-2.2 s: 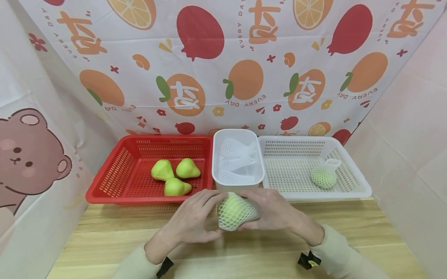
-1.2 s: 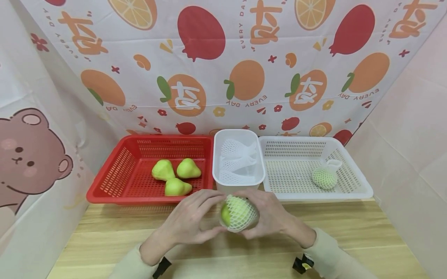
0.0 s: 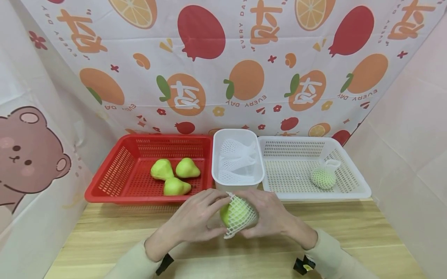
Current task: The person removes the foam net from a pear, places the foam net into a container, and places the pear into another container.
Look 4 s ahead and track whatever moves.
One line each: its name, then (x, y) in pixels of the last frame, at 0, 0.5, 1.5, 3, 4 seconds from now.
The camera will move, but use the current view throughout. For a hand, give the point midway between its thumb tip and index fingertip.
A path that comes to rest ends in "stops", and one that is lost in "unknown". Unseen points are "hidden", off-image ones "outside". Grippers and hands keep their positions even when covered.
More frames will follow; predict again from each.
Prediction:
green pear: (236, 213) (232, 214) (205, 204) (181, 199) (166, 191)
white foam net: (240, 214) (240, 213) (243, 204) (231, 152) (232, 152)
left hand: (219, 216) (216, 216) (190, 205) (165, 199) (150, 190)
right hand: (223, 214) (222, 214) (230, 206) (219, 159) (233, 168)

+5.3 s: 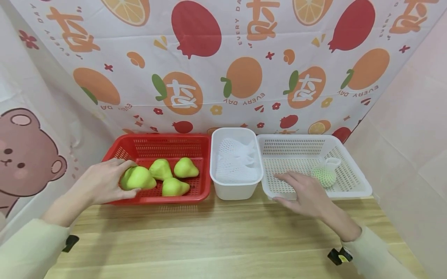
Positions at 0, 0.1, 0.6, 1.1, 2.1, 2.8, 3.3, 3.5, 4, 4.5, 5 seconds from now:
green pear: (138, 179) (139, 180) (145, 182) (147, 183) (143, 189) (136, 188) stops
left hand: (124, 180) (127, 180) (132, 181) (134, 181) (132, 180) (144, 183) (152, 189) (157, 192) (164, 197) stops
right hand: (262, 188) (263, 189) (265, 191) (265, 190) (281, 188) (313, 177) (325, 168) (327, 167) (324, 166) (323, 167) (319, 170)

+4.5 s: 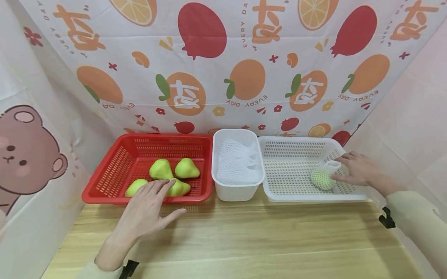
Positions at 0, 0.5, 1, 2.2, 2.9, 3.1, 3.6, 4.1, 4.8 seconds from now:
green pear: (323, 179) (322, 179) (320, 179) (313, 179) (315, 176) (315, 172) (314, 168) (311, 170) (296, 181)
white foam net: (325, 176) (324, 176) (321, 177) (311, 177) (314, 174) (314, 170) (315, 166) (312, 169) (298, 180)
right hand: (323, 169) (319, 173) (312, 175) (303, 178) (305, 175) (305, 172) (303, 168) (296, 171) (280, 182)

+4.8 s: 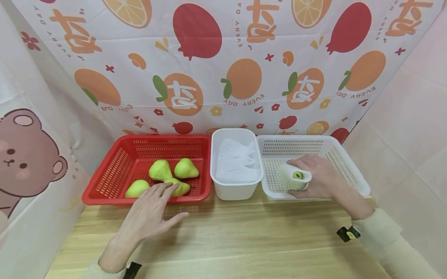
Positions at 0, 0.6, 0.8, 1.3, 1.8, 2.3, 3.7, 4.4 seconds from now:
green pear: (293, 178) (275, 193) (271, 199) (259, 218) (253, 231) (253, 235) (247, 223) (240, 214)
white foam net: (294, 177) (277, 193) (272, 198) (260, 218) (253, 230) (253, 234) (249, 222) (243, 213)
left hand: (170, 200) (172, 201) (174, 201) (173, 203) (174, 204) (174, 204) (192, 210) (213, 212)
right hand: (278, 180) (262, 196) (257, 202) (245, 222) (239, 233) (238, 237) (234, 227) (226, 219)

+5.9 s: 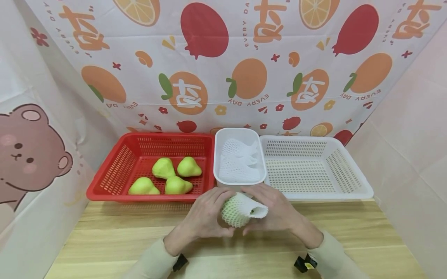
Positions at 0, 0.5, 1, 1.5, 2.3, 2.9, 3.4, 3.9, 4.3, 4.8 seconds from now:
left hand: (223, 211) (221, 211) (221, 212) (221, 212) (222, 213) (217, 213) (212, 211) (217, 214) stops

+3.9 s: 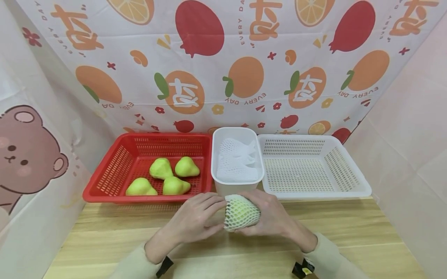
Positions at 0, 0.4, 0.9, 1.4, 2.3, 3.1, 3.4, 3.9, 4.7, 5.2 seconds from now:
green pear: (241, 212) (239, 213) (235, 214) (229, 212) (213, 208) (207, 209) stops
white foam net: (242, 212) (240, 213) (239, 213) (242, 211) (251, 205) (251, 189) (247, 175) (236, 151) (227, 144) (227, 144)
left hand: (215, 214) (215, 215) (215, 217) (212, 213) (195, 209) (189, 211) stops
right hand: (224, 215) (222, 216) (223, 218) (228, 215) (238, 207) (238, 188) (235, 178) (225, 155) (216, 146) (223, 141)

